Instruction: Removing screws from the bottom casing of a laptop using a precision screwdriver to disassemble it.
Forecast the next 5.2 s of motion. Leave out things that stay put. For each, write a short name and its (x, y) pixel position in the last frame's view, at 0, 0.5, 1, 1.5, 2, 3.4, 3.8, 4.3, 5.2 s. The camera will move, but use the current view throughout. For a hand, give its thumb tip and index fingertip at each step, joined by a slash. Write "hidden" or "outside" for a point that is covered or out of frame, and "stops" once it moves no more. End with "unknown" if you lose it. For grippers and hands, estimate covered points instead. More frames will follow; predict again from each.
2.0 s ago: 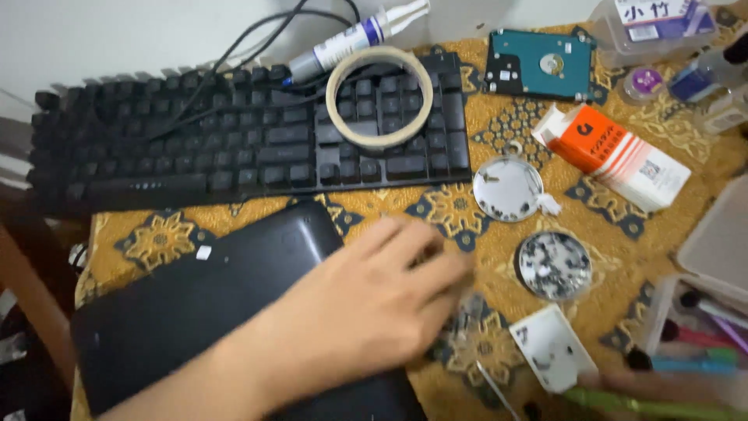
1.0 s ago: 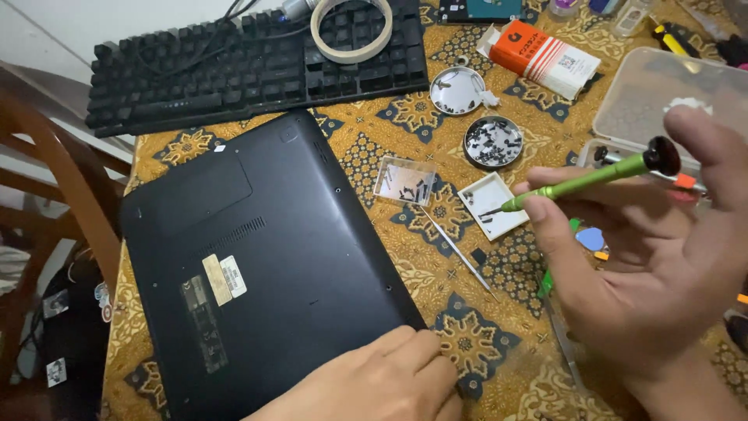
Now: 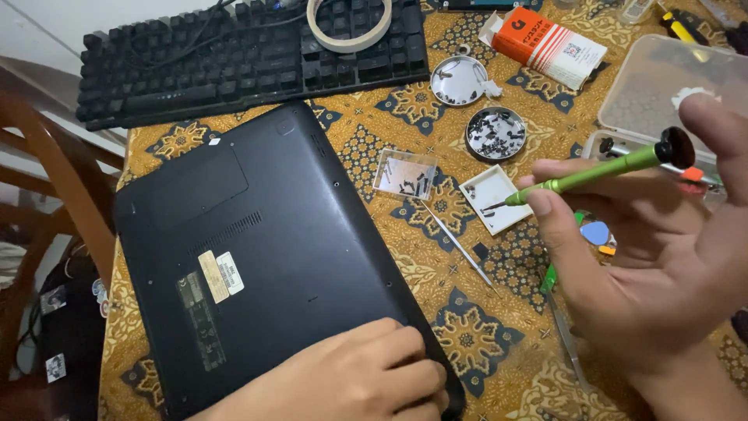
green precision screwdriver: (594, 174) (595, 175) (580, 189) (582, 188) (563, 411) (621, 381) (597, 219) (569, 214) (580, 223)
left hand: (451, 407)/(416, 407) (439, 382)/(454, 359) (455, 411)/(460, 373) (456, 412)/(443, 372) outside/(439, 370) (444, 381)/(423, 389) (404, 339)/(398, 337) (389, 288)/(389, 283) (375, 274)/(366, 294)
right hand: (537, 189)/(673, 96) (539, 192)/(674, 100) (526, 207)/(648, 125) (528, 207)/(660, 121) (509, 396)/(513, 361) (573, 383)/(563, 365) (556, 242)/(547, 227) (544, 242)/(599, 155) (546, 238)/(595, 178)

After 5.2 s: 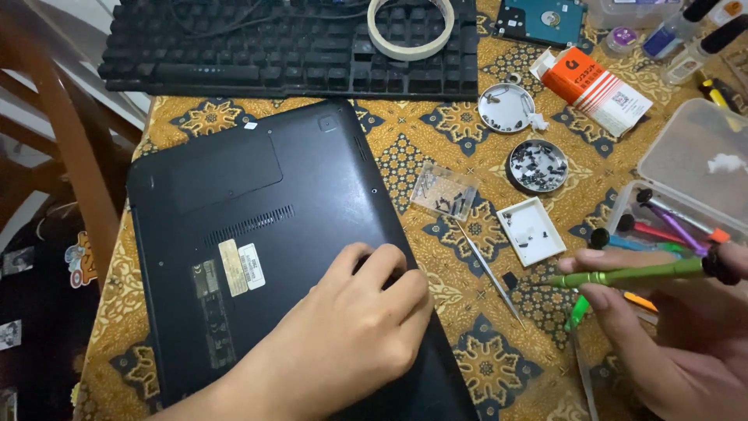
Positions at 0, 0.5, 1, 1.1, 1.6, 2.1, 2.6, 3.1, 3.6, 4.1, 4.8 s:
green precision screwdriver: (631, 276) (638, 279) (631, 280) (630, 282) (511, 267) (443, 275) (453, 268) (447, 292) (443, 270) (436, 193) (400, 153)
left hand: (410, 294)/(397, 313) (415, 301)/(423, 293) (417, 309)/(408, 309) (423, 307)/(409, 311) (395, 342)/(396, 284) (395, 346)/(384, 285) (397, 343)/(399, 283) (400, 333)/(394, 277) (396, 345)/(393, 275) (406, 337)/(357, 196) (356, 231)/(367, 198)
right hand: (590, 284)/(655, 235) (590, 284)/(618, 249) (587, 277)/(580, 263) (585, 277)/(579, 261) (511, 317)/(479, 293) (434, 324)/(427, 299) (435, 306)/(428, 296) (434, 321)/(418, 314) (427, 293)/(421, 299) (410, 230)/(408, 220) (387, 185)/(382, 181)

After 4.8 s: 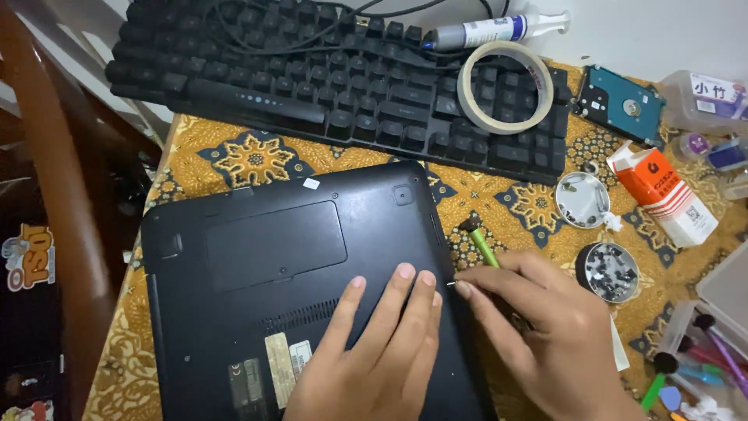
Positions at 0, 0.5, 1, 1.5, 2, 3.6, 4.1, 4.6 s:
green precision screwdriver: (487, 254) (469, 263) (470, 265) (477, 258) (563, 247) (621, 256) (656, 251) (594, 251)
right hand: (470, 290)/(461, 281) (468, 302)/(457, 283) (473, 308)/(459, 284) (463, 297)/(464, 281) (559, 298)/(534, 271) (637, 265)/(638, 232) (670, 264)/(647, 256) (587, 279)/(611, 215)

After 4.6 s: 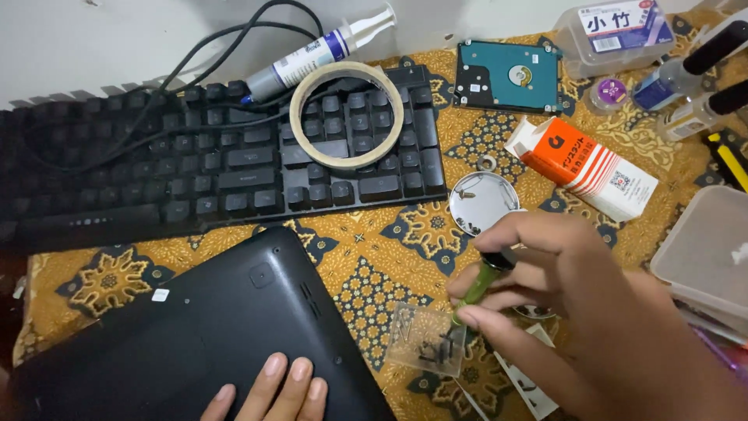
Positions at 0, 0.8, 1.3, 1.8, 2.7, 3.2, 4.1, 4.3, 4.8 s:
green precision screwdriver: (479, 287) (472, 284) (477, 284) (486, 301) outside outside outside outside outside
right hand: (482, 320)/(485, 240) (474, 318)/(492, 244) (466, 313)/(475, 241) (474, 334)/(504, 241) outside outside outside outside outside

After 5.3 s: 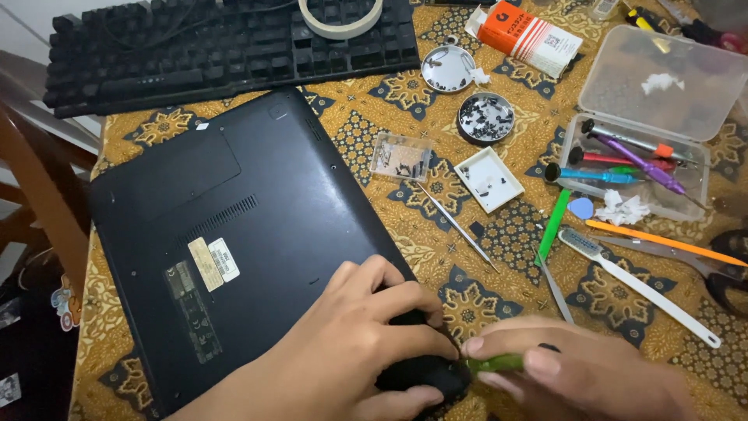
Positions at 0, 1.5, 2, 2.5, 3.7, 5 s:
green precision screwdriver: (503, 364) hidden (661, 146) (608, 128) (563, 35) (557, 72)
left hand: (447, 397)/(456, 360) (473, 336)/(440, 356) (415, 201)/(416, 208) (410, 134)/(411, 143) (412, 144)/(410, 150) (419, 114)/(410, 130)
right hand: (526, 358)/(481, 360) (587, 296)/(559, 299) (617, 179)/(608, 160) (594, 189)/(563, 151) (549, 64)/(517, 45) (536, 87)/(567, 35)

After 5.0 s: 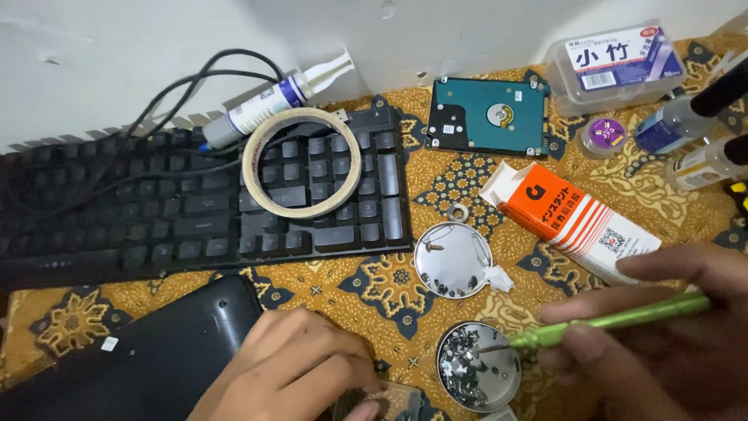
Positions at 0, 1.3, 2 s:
green precision screwdriver: (608, 322) (661, 359) (615, 318)
left hand: (383, 388)/(372, 396) (478, 387)/(470, 342) (440, 398)/(440, 354)
right hand: (571, 328)/(627, 263) (639, 325)/(639, 271) (561, 332)/(601, 260)

